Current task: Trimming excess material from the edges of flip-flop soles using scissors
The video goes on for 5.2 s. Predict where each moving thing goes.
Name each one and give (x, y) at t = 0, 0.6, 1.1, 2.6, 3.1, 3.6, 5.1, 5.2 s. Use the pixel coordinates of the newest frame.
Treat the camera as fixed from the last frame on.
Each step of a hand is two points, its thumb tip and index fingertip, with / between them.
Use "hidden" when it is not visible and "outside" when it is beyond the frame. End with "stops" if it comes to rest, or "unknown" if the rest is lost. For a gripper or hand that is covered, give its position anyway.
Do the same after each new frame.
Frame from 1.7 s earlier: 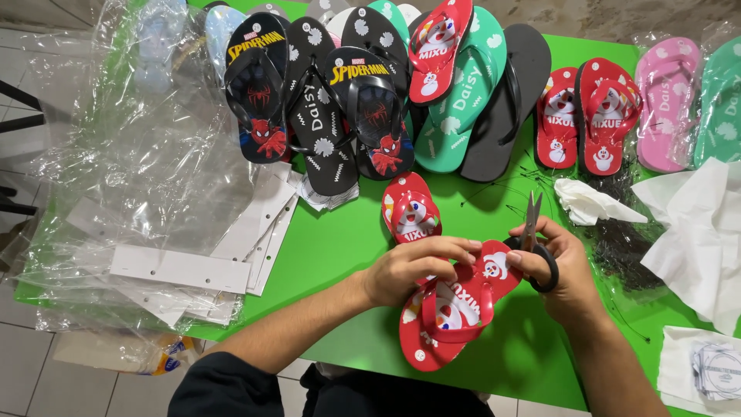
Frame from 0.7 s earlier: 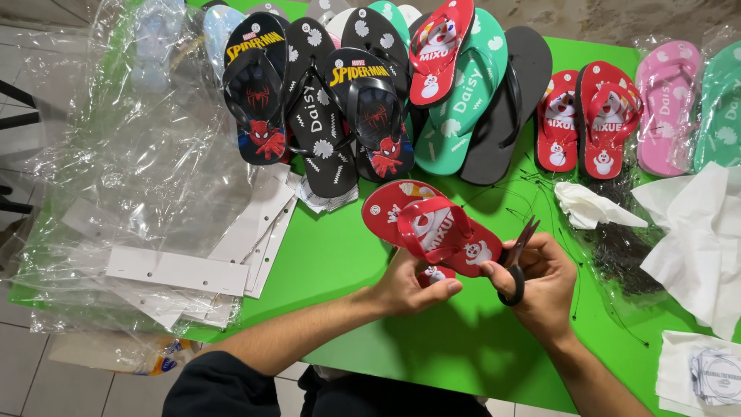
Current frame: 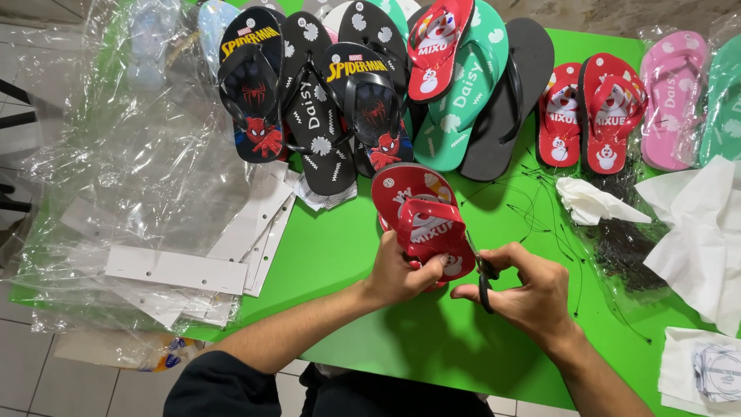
black-handled scissors: (480, 269) (481, 271) (487, 270) (482, 287) (478, 294) (485, 279) (478, 270) (478, 271)
left hand: (445, 255)/(445, 233) (445, 258)/(447, 248) (444, 255)/(445, 250) (460, 280)/(403, 191) (458, 268)/(410, 200) (448, 249)/(417, 198) (442, 238)/(413, 196) (442, 238)/(412, 196)
right hand: (456, 297)/(484, 258) (454, 289)/(489, 267) (460, 294)/(492, 266) (462, 293)/(483, 275) (455, 296)/(473, 285) (461, 284)/(483, 270) stops

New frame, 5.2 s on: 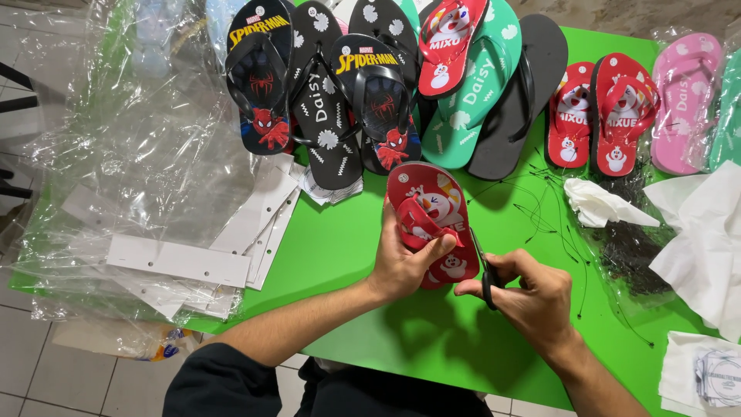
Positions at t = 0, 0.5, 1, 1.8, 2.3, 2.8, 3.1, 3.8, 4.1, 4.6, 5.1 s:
left hand: (451, 235)/(421, 192) (453, 236)/(423, 194) (452, 237)/(422, 194) (452, 238)/(421, 193) (452, 237)/(422, 196) (458, 245)/(432, 206) stops

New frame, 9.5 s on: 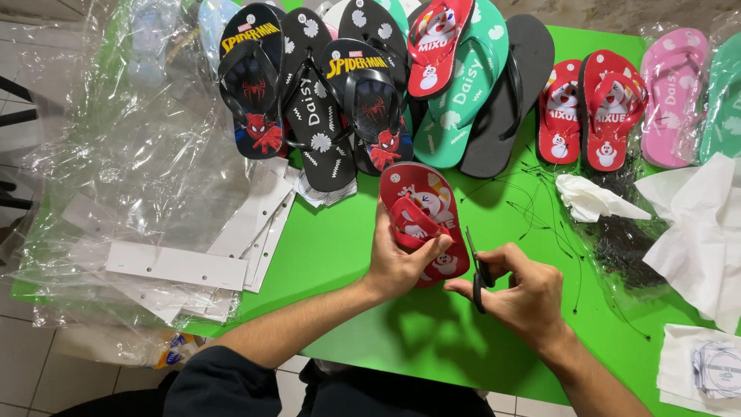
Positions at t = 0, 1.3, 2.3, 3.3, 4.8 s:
red Mixue flip-flop: (425, 221) (425, 221) (423, 221) (427, 224) (447, 254)
black-handled scissors: (477, 268) (476, 267) (478, 266) (477, 265) (520, 281)
left hand: (446, 237)/(414, 199) (447, 237)/(415, 198) (446, 238)/(415, 200) (450, 241)/(416, 199) (420, 214)/(476, 236)
right hand: (447, 289)/(484, 261) (449, 289)/(481, 265) (451, 286)/(483, 264) (450, 286)/(481, 261) (488, 281)/(516, 271)

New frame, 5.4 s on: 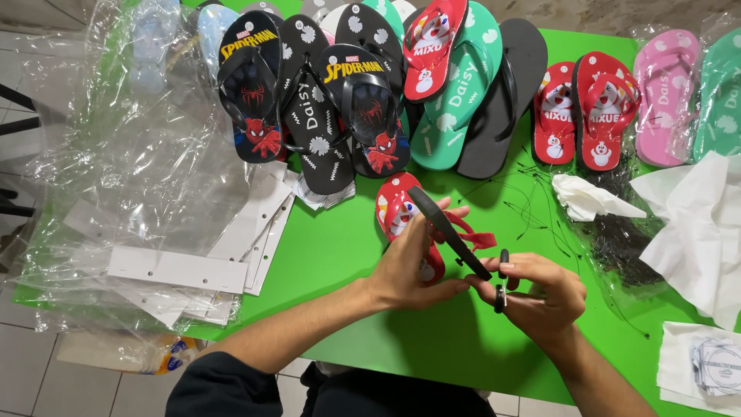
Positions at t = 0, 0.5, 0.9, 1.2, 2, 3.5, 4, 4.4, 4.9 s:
red Mixue flip-flop: (449, 235) (441, 238) (431, 234) (422, 231) (418, 238) stops
black-handled scissors: (502, 285) (490, 287) (491, 286) (490, 282) (474, 273) stops
left hand: (469, 283)/(460, 212) (468, 289)/(443, 205) (460, 277)/(430, 231) (461, 289)/(427, 220) (463, 284)/(426, 224) (463, 290)/(416, 227) stops
right hand: (474, 282)/(507, 268) (468, 295)/(489, 274) (465, 316)/(489, 265) (464, 311)/(489, 262) (460, 290)/(489, 266) (467, 284)/(486, 269) (467, 282)/(486, 270) (458, 288)/(485, 269) (463, 283)/(484, 269)

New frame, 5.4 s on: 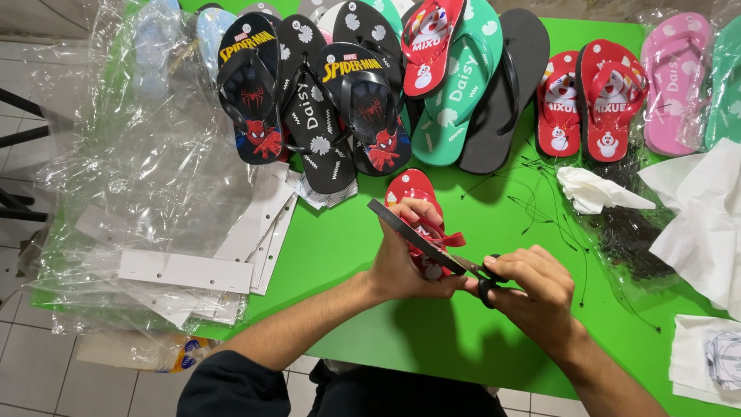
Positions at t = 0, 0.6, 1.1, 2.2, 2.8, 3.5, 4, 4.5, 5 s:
left hand: (466, 284)/(416, 226) (465, 282)/(418, 225) (464, 283)/(419, 224) (468, 288)/(422, 226) (469, 284)/(425, 226) (465, 282)/(423, 224) (468, 284)/(427, 223) (467, 283)/(426, 224) (469, 290)/(437, 222)

